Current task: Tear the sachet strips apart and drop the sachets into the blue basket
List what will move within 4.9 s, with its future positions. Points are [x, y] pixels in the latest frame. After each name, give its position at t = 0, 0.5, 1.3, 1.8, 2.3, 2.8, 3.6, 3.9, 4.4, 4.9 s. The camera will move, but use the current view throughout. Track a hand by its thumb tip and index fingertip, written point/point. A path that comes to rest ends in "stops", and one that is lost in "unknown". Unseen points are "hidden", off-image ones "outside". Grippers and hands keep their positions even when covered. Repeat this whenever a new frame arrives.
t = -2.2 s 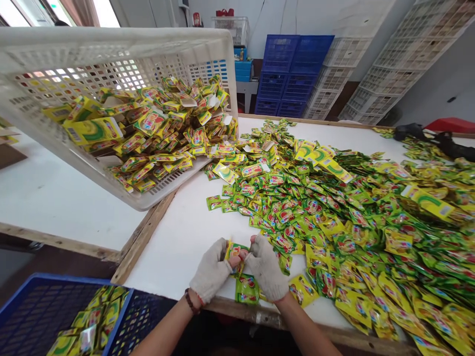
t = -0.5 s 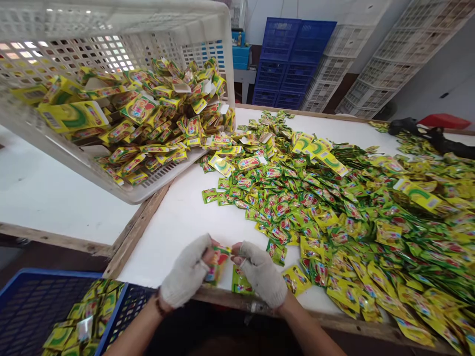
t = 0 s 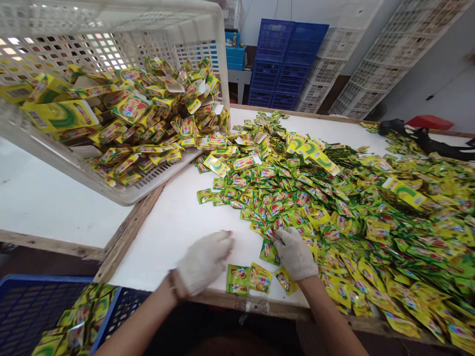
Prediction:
small yellow-green carton: [216, 165] [216, 165] [216, 165] [216, 165] [214, 185] [212, 210] [217, 242] [224, 241] [223, 244] [223, 261]
bunch of green sachets: [270, 252] [271, 241] [257, 245] [232, 240] [235, 222] [247, 215] [233, 238] [236, 239] hidden hidden
yellow sachet: hidden [247, 246] [229, 237] hidden hidden hidden hidden hidden hidden hidden
left hand: [222, 251]/[232, 250] [242, 250]/[242, 248] [233, 236]/[230, 232] [234, 238]/[231, 238] [214, 171]/[223, 163] [210, 204]/[213, 202] [217, 246]/[217, 235] [216, 246]/[220, 232] [229, 245]/[227, 238] [221, 253]/[214, 241]
right hand: [275, 236]/[274, 239] [274, 243]/[272, 232] [256, 245]/[259, 238] [235, 242]/[237, 229] [234, 226]/[232, 222] [244, 217]/[243, 217] [232, 234]/[229, 236] [237, 238]/[240, 244] [227, 248]/[223, 247] [229, 249]/[232, 241]

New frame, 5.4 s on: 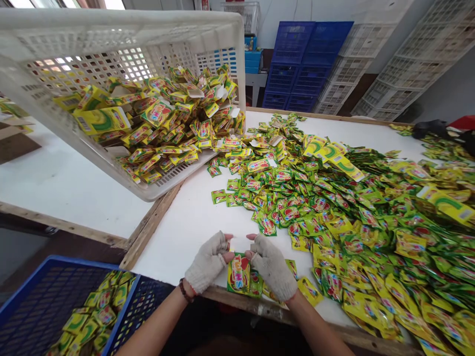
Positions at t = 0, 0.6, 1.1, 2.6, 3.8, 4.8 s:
small stack of yellow sachets: [272, 284] [272, 284] [272, 284] [272, 284] [244, 260] [250, 224]
left hand: [234, 254]/[233, 239] [235, 253]/[236, 257] [234, 253]/[235, 261] unknown
right hand: [248, 250]/[244, 243] [249, 255]/[242, 255] [251, 263]/[239, 260] [290, 273]/[286, 279] [249, 265]/[250, 248] [255, 225]/[251, 221]

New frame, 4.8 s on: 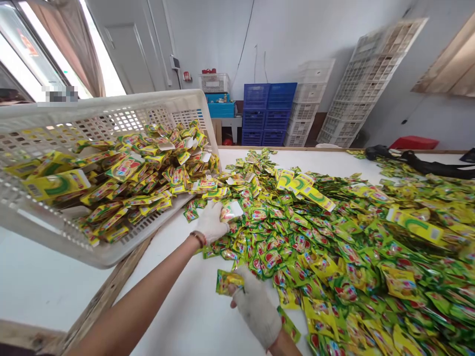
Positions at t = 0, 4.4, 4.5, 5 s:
green sachet: [194, 249] [194, 249] [194, 249] [187, 277]
left hand: [224, 224]/[223, 213] [133, 298]/[143, 288] [160, 276]/[168, 272] [188, 270]/[185, 269]
right hand: [233, 285]/[230, 280] [243, 252]/[242, 252] [242, 245]/[242, 242] [244, 258]/[239, 258]

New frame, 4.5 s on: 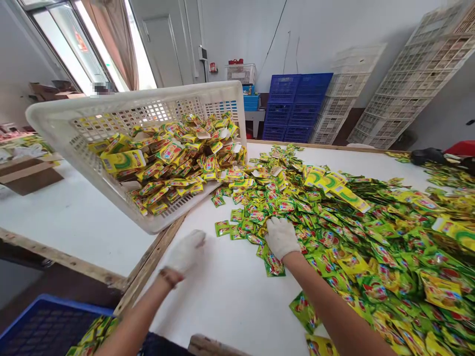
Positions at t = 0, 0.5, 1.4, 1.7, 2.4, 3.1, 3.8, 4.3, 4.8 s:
small yellow-green carton: hidden hidden hidden hidden [211, 222] [231, 275] [234, 276] [241, 282] [241, 292]
green sachet: [223, 228] [220, 250] hidden hidden hidden hidden hidden hidden hidden
bunch of yellow-green sachets: hidden [268, 247] [246, 277] [250, 267] [251, 265] [253, 277] [246, 274] hidden hidden
left hand: [197, 245]/[203, 243] [219, 244]/[216, 243] [244, 275]/[243, 263] [243, 258]/[241, 246] [204, 219]/[202, 213] [228, 284]/[234, 267] [230, 283]/[234, 268] [241, 285]/[242, 275] [238, 280]/[230, 265]
right hand: [268, 231]/[268, 229] [273, 241]/[267, 241] [254, 269]/[253, 270] [249, 264]/[247, 263] [253, 262]/[251, 263] [252, 269]/[251, 273] [249, 272]/[247, 268] [241, 288]/[242, 287] [249, 279]/[251, 268]

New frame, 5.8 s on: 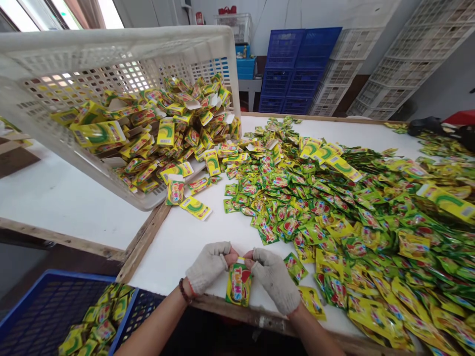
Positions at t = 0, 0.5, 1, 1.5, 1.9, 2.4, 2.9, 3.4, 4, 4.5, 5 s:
small yellow-green carton: [196, 208] [196, 208] [196, 208] [196, 208] [196, 208] [196, 208] [196, 208] [200, 222] [222, 245] [235, 247] [236, 260]
bunch of green and yellow sachets: hidden hidden hidden [262, 239] [254, 239] [249, 233] [246, 239] [248, 237] [242, 240] [248, 240] hidden
left hand: [238, 255]/[235, 264] [242, 269]/[238, 257] unknown
right hand: [248, 259]/[244, 260] [245, 268]/[238, 261] [268, 230]/[264, 227] [269, 238]/[262, 233] [268, 237]/[266, 235] [261, 227]/[265, 229] [246, 235]/[246, 233] [249, 230]/[248, 228] [242, 235]/[242, 237] [250, 238]/[255, 247] [233, 264]/[240, 268]

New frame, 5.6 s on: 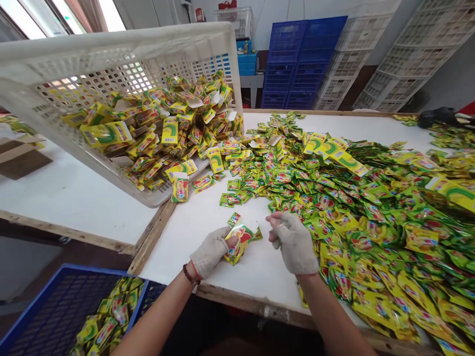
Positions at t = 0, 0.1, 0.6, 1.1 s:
small yellow-green carton: [237, 243] [238, 244] [247, 273] [250, 277]
left hand: [242, 238]/[243, 238] [242, 238]/[242, 238] [241, 258]/[234, 249] [247, 257]/[245, 246]
right hand: [267, 220]/[268, 219] [267, 222]/[267, 222] [254, 260]/[256, 248] [259, 262]/[257, 255]

